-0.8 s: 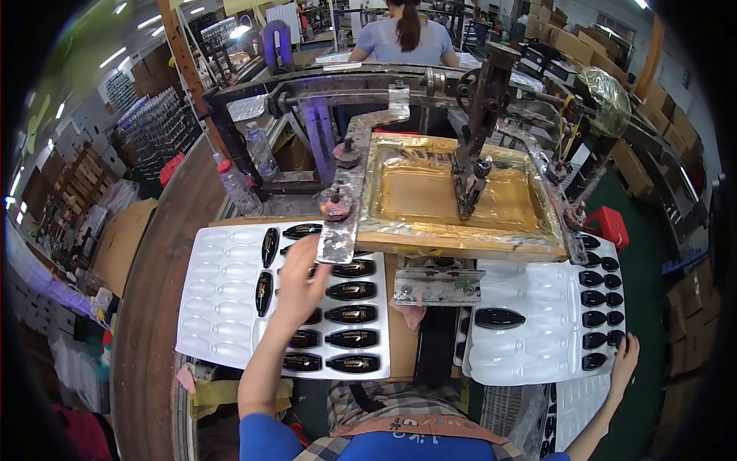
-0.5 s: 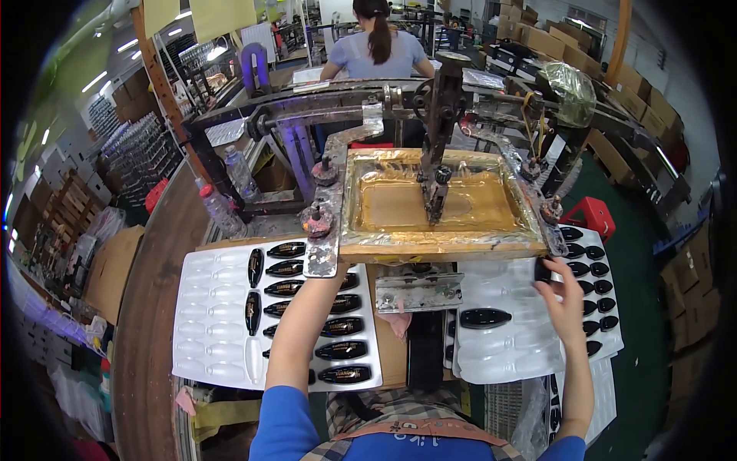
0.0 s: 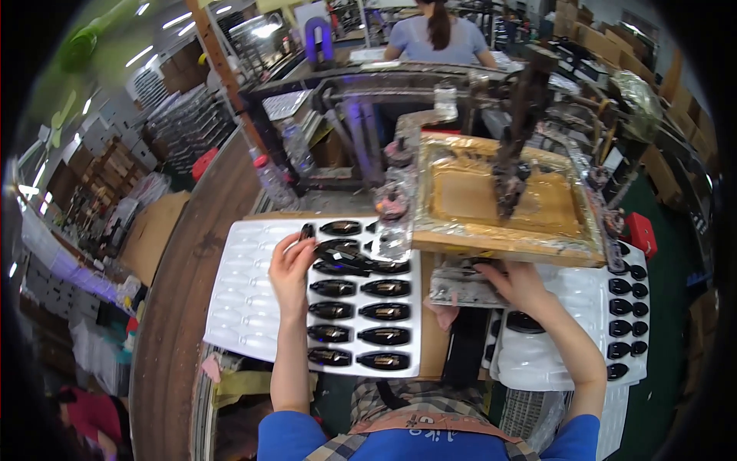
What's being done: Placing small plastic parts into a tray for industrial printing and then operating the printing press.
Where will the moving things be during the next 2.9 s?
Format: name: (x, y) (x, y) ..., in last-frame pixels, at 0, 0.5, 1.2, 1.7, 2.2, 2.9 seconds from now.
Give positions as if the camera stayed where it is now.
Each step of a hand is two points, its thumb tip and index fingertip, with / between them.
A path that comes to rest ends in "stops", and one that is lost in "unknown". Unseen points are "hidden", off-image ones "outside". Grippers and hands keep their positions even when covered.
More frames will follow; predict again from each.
glossy black oval plastic part: (307, 234) (289, 333) stops
glossy black oval plastic part: (488, 265) hidden hidden hidden (332, 230) (284, 229)
glossy black oval plastic part: (638, 348) (638, 348) (638, 348) (577, 275) (483, 264) hidden
left hand: (308, 250)/(299, 236) (279, 356)/(261, 355) (296, 333)/(282, 326) (455, 218)/(456, 209) (306, 206)/(309, 210) (268, 218)/(260, 230)
right hand: (481, 273)/(488, 251) (611, 301)/(623, 277) (645, 339)/(649, 333) (573, 282)/(585, 257) (481, 276)/(490, 248) (614, 368)/(630, 358)

